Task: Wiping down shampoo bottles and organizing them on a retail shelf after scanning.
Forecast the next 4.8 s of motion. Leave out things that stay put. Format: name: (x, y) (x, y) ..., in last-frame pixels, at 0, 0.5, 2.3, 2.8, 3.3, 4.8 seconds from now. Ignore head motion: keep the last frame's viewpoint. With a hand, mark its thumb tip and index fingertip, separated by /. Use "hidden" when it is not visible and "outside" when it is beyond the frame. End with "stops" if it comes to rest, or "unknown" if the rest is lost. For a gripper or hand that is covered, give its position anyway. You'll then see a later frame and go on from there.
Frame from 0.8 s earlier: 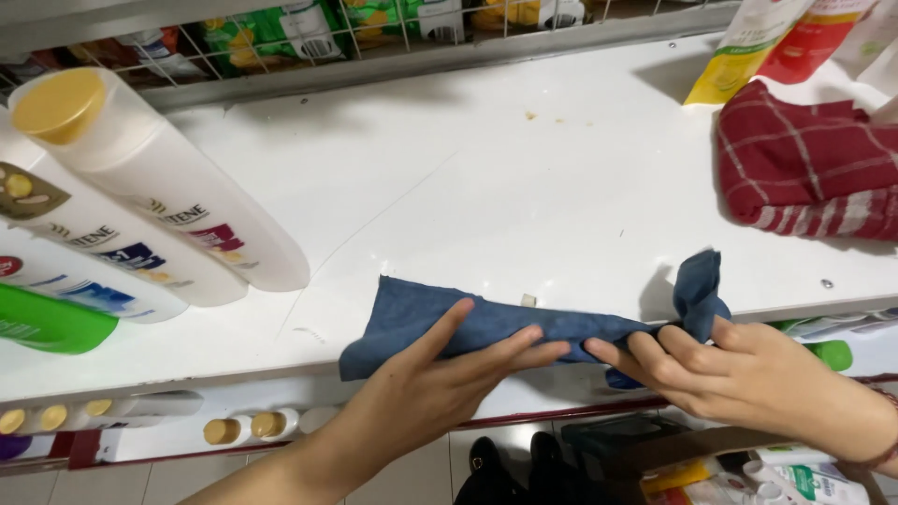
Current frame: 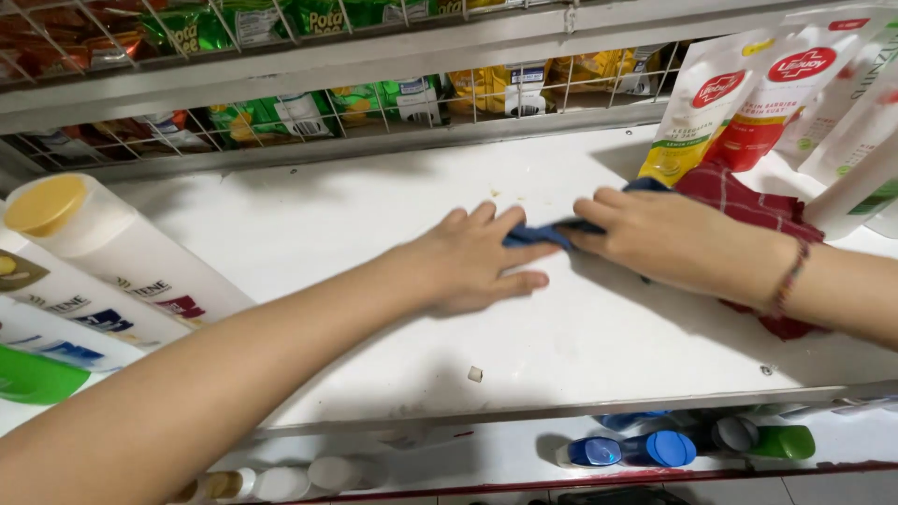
blue cloth: (550, 234) (567, 180) (719, 265) (678, 264) stops
red checked cloth: (751, 210) (751, 210) hidden (768, 239) (504, 171) (383, 151)
left hand: (546, 283)/(555, 249) (515, 204)/(540, 149) (693, 254)/(749, 264) (778, 146)/(773, 170) (421, 203)/(478, 170) (384, 225)/(406, 207)
right hand: (619, 256)/(561, 234) (599, 177)/(571, 145) unknown

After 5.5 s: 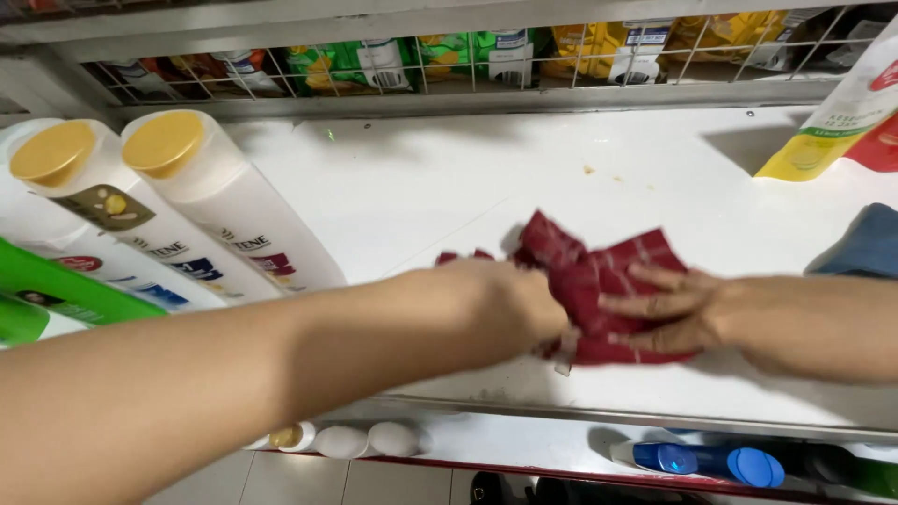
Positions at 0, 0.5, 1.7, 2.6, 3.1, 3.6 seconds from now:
red checked cloth: (589, 288) (607, 117) (648, 383) (686, 375) outside outside
left hand: (518, 325)/(532, 327) (517, 150)/(583, 132) (557, 433)/(549, 429) (625, 459)/(655, 417) outside (837, 402)/outside
right hand: (715, 352)/(634, 372) (694, 162)/(613, 140) (730, 442)/(702, 395) (740, 467)/(710, 411) outside outside

